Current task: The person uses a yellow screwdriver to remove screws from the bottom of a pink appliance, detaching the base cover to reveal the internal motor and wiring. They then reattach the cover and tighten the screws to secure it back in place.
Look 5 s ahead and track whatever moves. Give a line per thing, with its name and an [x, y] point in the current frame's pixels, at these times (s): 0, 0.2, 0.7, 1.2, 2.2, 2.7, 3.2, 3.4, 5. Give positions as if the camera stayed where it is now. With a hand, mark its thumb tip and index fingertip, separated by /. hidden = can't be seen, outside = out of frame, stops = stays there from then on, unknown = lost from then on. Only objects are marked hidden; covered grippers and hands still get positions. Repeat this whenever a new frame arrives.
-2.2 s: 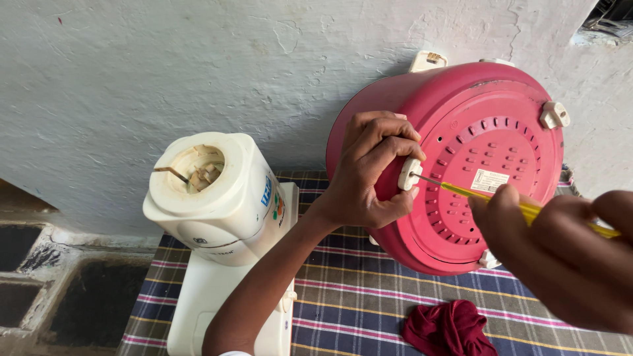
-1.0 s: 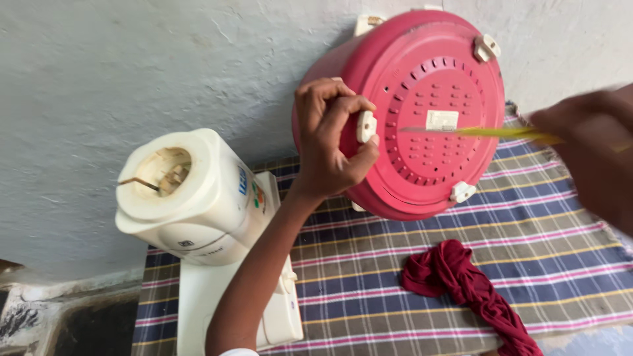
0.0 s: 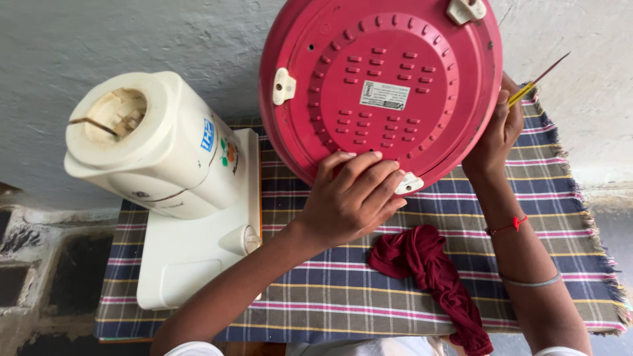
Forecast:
pink round appliance: [381, 81] [378, 84] [377, 86] [376, 86] [371, 76] [370, 81] [372, 80] [368, 80] [367, 69]
yellow screwdriver: [524, 91] [522, 95] [520, 98] [518, 98] outside outside outside outside hidden
left hand: [403, 201]/[401, 176] [402, 199]/[401, 178] [399, 197]/[392, 185] [396, 194]/[386, 190] [392, 188]/[386, 182] [394, 183]/[385, 177] [392, 185]/[386, 179] [390, 185]/[384, 180] [388, 180]/[379, 172]
right hand: [505, 95]/[487, 72] [503, 99]/[485, 75] [502, 101]/[488, 75] [500, 101]/[485, 77] outside outside outside outside [552, 111]/[564, 104]

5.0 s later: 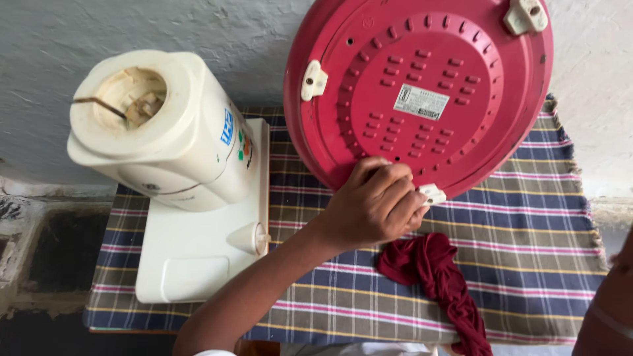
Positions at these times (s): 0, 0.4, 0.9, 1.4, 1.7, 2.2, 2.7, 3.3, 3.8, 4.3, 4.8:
yellow screwdriver: hidden [486, 254] [457, 255] [461, 254] [485, 271] [517, 240] [488, 240] [485, 243] [467, 232] [448, 230] [513, 258]
left hand: [423, 204]/[414, 195] [421, 211]/[411, 199] [419, 213]/[410, 204] [422, 211]/[410, 203] [421, 212]/[410, 205] [419, 211]/[410, 204] [418, 209]/[410, 204] [420, 211]/[413, 203] [420, 208]/[413, 199] [435, 216]/[408, 206] [431, 222]/[404, 209]
right hand: [591, 155]/[605, 151] [440, 218]/[458, 213] [431, 216]/[441, 218] [439, 216]/[449, 220] [453, 218]/[459, 225] [492, 244]/[502, 216] [510, 280]/[507, 253] [509, 280]/[507, 255] [513, 283]/[480, 244] [457, 303]/[443, 272] [516, 289]/[531, 243]

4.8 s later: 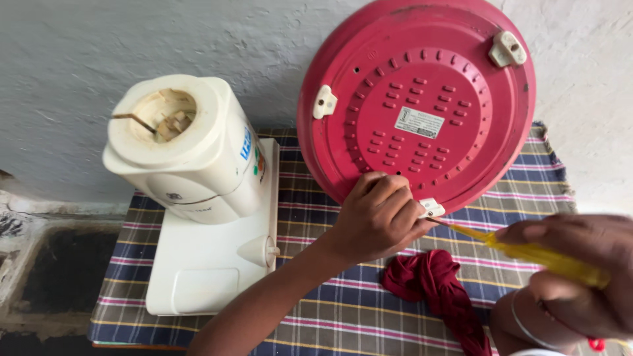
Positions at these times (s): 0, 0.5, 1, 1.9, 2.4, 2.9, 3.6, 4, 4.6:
yellow screwdriver: [516, 249] [528, 238] [519, 234] [473, 238] [476, 242] [476, 248] [489, 252] [509, 226] [467, 214]
left hand: [436, 222]/[410, 211] [430, 217]/[408, 208] [428, 216]/[409, 206] [432, 220]/[423, 205] [430, 219]/[436, 205] [436, 221]/[440, 206] [432, 212]/[438, 200] [430, 213]/[436, 197] [435, 217]/[436, 216]
right hand: [521, 278]/[532, 235] [552, 259]/[546, 213] [533, 275]/[531, 208] [445, 278]/[493, 234] [495, 252]/[497, 233] [458, 274]/[488, 243] [496, 276]/[495, 258] [467, 215]/[520, 211] [419, 202]/[475, 214]

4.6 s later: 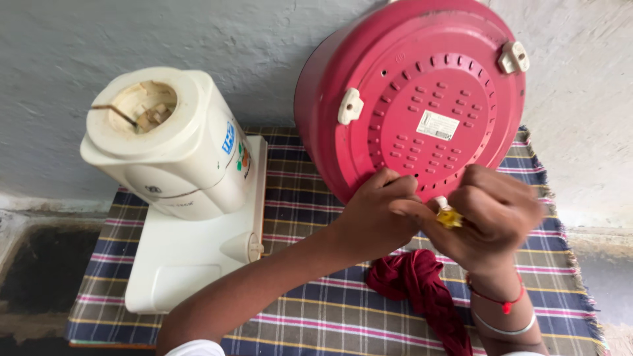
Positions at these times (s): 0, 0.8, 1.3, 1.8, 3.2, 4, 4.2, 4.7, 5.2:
pink round appliance: [412, 104] [407, 109] [406, 113] [409, 110] [409, 104] [407, 118] [404, 116] [404, 110] [405, 108]
yellow screwdriver: [449, 217] [493, 265] [496, 258] [476, 259] [470, 260] [491, 273] [488, 265] [478, 241] [484, 246]
left hand: [421, 221]/[422, 220] [407, 201]/[425, 201] [412, 224]/[428, 211] [424, 213]/[427, 207] [426, 215]/[430, 207] [417, 210]/[423, 197] [425, 221]/[420, 197] [422, 213]/[426, 195] [408, 208]/[427, 196]
right hand: [404, 204]/[457, 217] [465, 260]/[496, 262] [465, 270]/[508, 249] [442, 284]/[492, 244] [469, 286]/[488, 255] [455, 279]/[506, 278] [452, 283]/[505, 273] [500, 259]/[461, 261] [509, 255]/[485, 243]

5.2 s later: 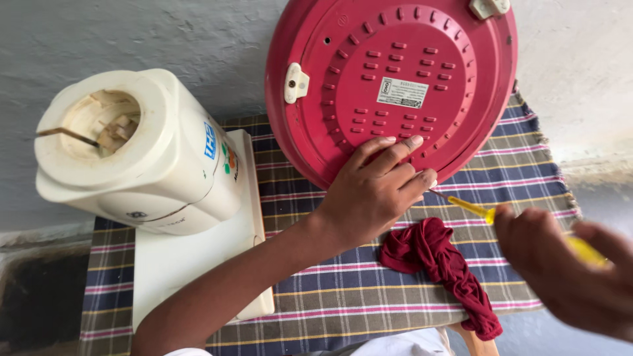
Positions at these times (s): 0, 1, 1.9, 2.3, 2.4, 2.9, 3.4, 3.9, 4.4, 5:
pink round appliance: [392, 81] [391, 88] [390, 82] [388, 85] [388, 86] [386, 91] [408, 70] [429, 80] [433, 73] [415, 87]
yellow screwdriver: [500, 219] [482, 209] [481, 197] [483, 199] [483, 198] [481, 204] [600, 66] [571, 6] [585, 3] [556, 17]
left hand: [412, 190]/[430, 174] [433, 176]/[432, 169] [427, 173]/[419, 174] [421, 171]/[412, 178] [422, 172]/[412, 178] [411, 179]/[409, 179] [431, 197]/[419, 182] [461, 183]/[446, 166] outside [514, 61]/outside
right hand: [527, 224]/[501, 216] [527, 232]/[517, 210] [523, 211]/[522, 191] [502, 221]/[517, 209] [494, 222]/[514, 213] [521, 236]/[516, 214] [600, 96]/[601, 84] [577, 36]/[549, 34] [585, 36]/[559, 31] [565, 40]/[535, 31]

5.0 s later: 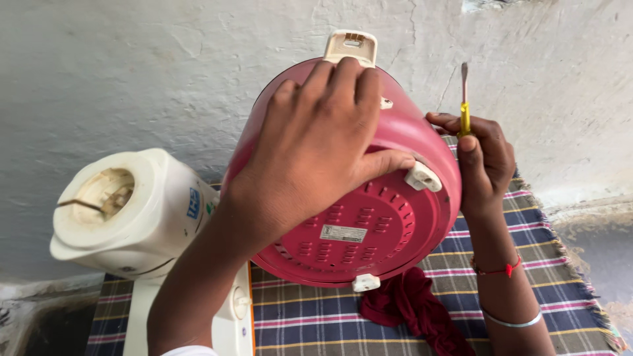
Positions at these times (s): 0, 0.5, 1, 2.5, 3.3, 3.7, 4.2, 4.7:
pink round appliance: [341, 178] [340, 170] [339, 167] [322, 166] [303, 183] [302, 184] [301, 175] [310, 168]
yellow screwdriver: [465, 115] [497, 105] outside outside [486, 125] [466, 126] [445, 95] [447, 79]
left hand: [409, 167]/[365, 93] [394, 151]/[398, 100] [377, 120]/[387, 79] [349, 89]/[348, 52] [354, 131]/[345, 83] [354, 130]/[346, 90] [349, 110]/[346, 78] [348, 93]/[346, 63]
right hand: [470, 137]/[454, 122] [476, 114]/[492, 113] outside outside [406, 138]/[423, 115] [394, 132]/[416, 110] [383, 113]/[395, 106] [392, 93]/[411, 69]

